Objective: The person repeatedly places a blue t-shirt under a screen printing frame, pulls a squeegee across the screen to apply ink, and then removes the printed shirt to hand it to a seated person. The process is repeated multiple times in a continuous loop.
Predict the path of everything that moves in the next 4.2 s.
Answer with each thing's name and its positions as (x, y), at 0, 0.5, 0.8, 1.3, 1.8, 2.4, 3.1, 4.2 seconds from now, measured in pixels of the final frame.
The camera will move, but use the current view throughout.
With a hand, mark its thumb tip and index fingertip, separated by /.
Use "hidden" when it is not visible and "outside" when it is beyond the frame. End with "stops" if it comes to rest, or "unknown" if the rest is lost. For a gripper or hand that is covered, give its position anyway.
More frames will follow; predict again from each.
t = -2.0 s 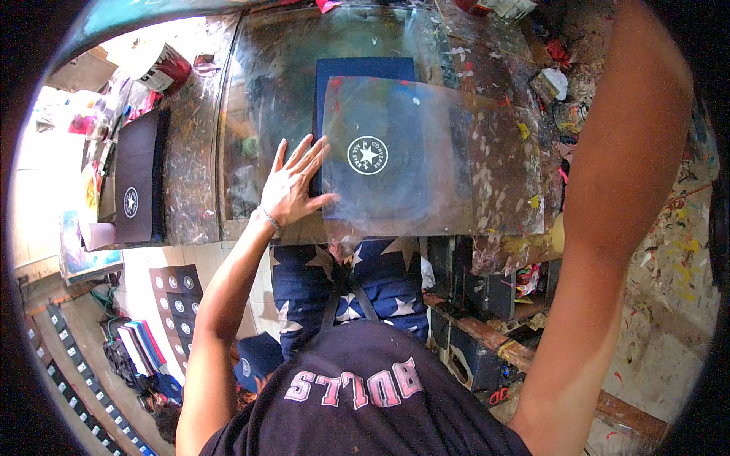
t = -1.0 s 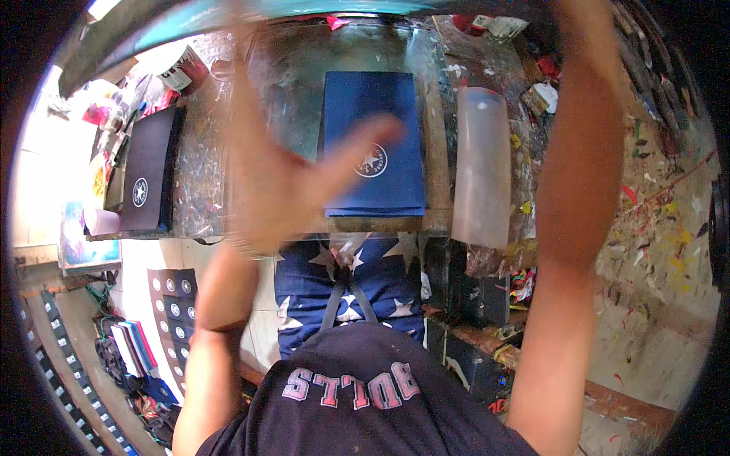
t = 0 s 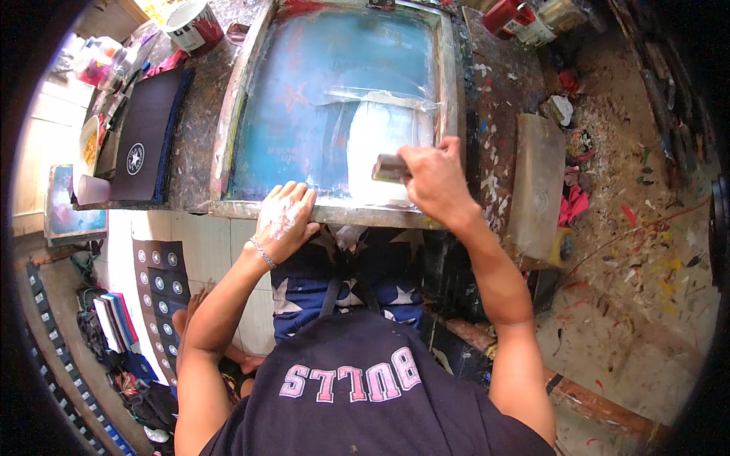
wooden screen printing frame with blue mesh: (339, 108) (329, 119) (326, 141) (321, 134) (331, 117) (343, 109) (343, 107) (352, 100)
small wooden squeegee: (396, 169) (395, 166) (406, 161) (405, 175) (399, 95) (391, 179) (391, 102) (399, 183)
left hand: (313, 227)/(308, 203) (317, 224)/(310, 201) (326, 214)/(314, 193) (330, 218)/(317, 197) (317, 225)/(307, 204) (313, 221)/(305, 203) (316, 221)/(303, 203) (314, 208)/(294, 183)
right hand: (412, 174)/(401, 159) (413, 171)/(403, 154) (421, 171)/(412, 149) (420, 185)/(412, 166) (414, 98)/(407, 86) (403, 183)/(397, 175) (406, 104)/(397, 94) (371, 195)/(412, 177)

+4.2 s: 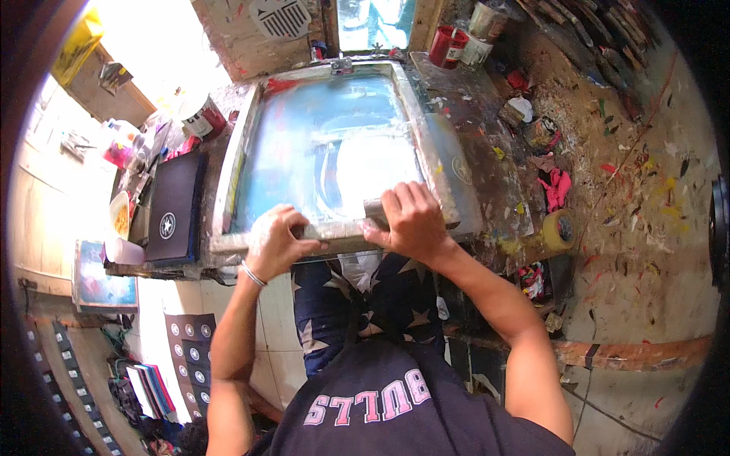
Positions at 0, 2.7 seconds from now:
wooden screen printing frame with blue mesh: (331, 154) outside
left hand: (321, 245)/(301, 228) (277, 360)/(274, 360)
right hand: (362, 224)/(391, 202) outside

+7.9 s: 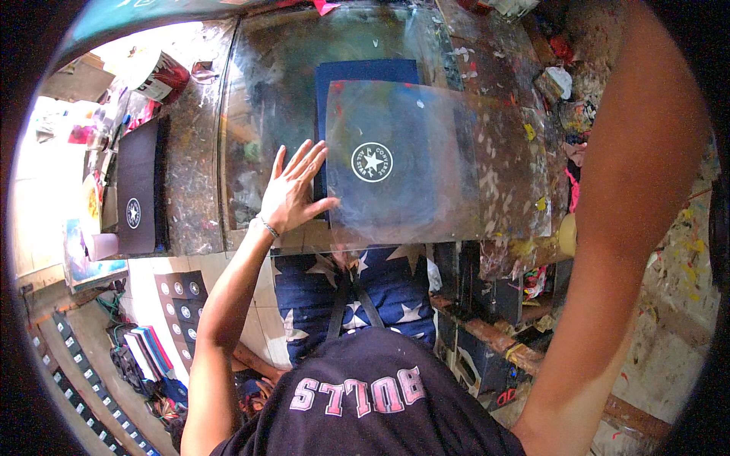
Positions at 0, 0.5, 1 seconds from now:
wooden screen printing frame with blue mesh: hidden outside (308, 123)
translucent plastic alignment sheet: (436, 163) (506, 182) (506, 182)
left hand: (333, 202)/(323, 153) (317, 161)/(255, 121) (299, 246)/(296, 221)

